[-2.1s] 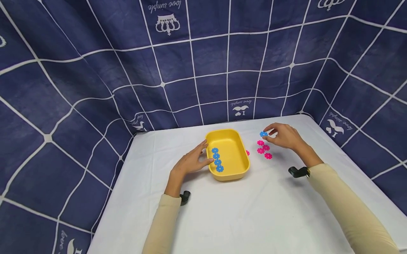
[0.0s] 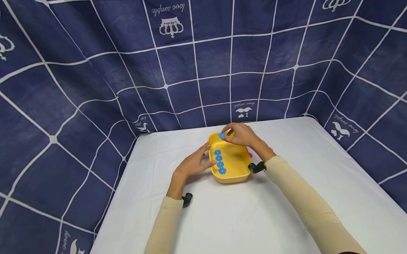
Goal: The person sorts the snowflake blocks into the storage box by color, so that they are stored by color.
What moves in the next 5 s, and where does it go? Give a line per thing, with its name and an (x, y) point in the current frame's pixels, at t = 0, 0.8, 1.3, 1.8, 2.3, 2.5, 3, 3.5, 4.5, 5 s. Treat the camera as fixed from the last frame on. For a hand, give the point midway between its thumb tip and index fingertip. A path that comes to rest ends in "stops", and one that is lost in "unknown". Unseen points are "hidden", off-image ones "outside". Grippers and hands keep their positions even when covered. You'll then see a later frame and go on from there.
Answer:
blue snowflake block: (223, 135) (216, 136) (215, 138) (215, 142) (216, 145) stops
right hand: (220, 137) (214, 137) (213, 139) (213, 143) (214, 146) (214, 147) (215, 147) (215, 148) (215, 145) (213, 140)

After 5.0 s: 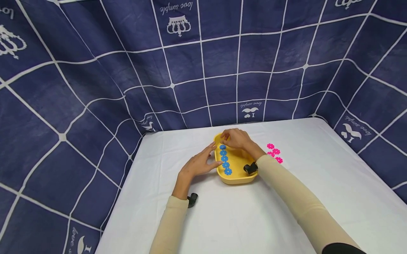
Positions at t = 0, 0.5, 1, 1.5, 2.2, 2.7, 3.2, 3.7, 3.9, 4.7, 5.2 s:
right hand: (219, 140) (217, 137) (221, 136) (233, 134) (250, 135) (256, 135) (258, 141) (256, 149) (255, 152) (256, 158) (256, 158)

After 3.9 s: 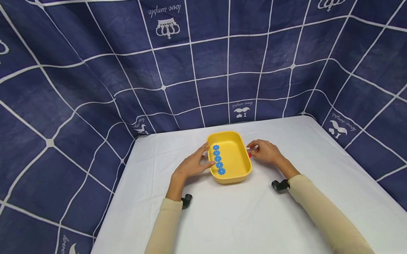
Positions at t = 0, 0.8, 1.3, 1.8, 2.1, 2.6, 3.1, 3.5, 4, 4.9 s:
pink snowflake block: (249, 155) (249, 155) (250, 155) (250, 153) (251, 150) (252, 145) (253, 140) (251, 140) (243, 138) (228, 137)
right hand: (247, 151) (248, 157) (248, 157) (249, 156) (251, 152) (252, 146) (253, 142) (251, 141) (243, 139) (226, 138)

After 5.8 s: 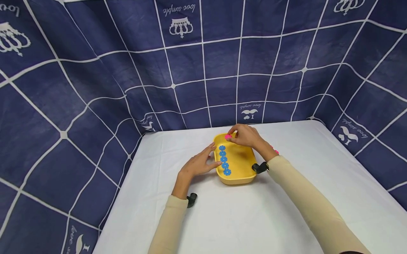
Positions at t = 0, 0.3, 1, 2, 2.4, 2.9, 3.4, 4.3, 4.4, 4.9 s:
pink snowflake block: (228, 137) (226, 138) (229, 143) (229, 147) stops
right hand: (226, 138) (225, 138) (227, 144) (228, 148) (228, 148) (227, 146) (225, 143) (226, 137) (228, 137) (237, 135)

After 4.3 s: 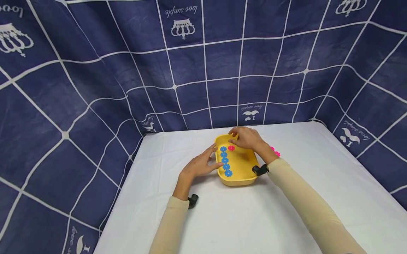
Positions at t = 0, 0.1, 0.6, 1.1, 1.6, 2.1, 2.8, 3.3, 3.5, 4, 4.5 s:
right hand: (228, 139) (229, 138) (238, 136) (251, 136) (261, 138) (269, 141) (277, 144) (279, 146) (279, 146) (281, 147) (279, 152)

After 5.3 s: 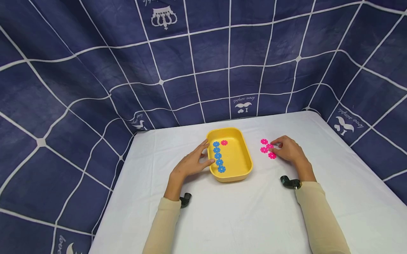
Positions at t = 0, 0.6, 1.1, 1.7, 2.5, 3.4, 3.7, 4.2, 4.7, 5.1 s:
pink snowflake block: (270, 147) (270, 146) (271, 142) (274, 136) (273, 133) (256, 138) (248, 142) (239, 146) (231, 145) (227, 143)
right hand: (271, 148) (271, 148) (273, 144) (275, 137) (274, 134) (257, 139) (249, 143) (238, 148) (231, 147) (225, 145)

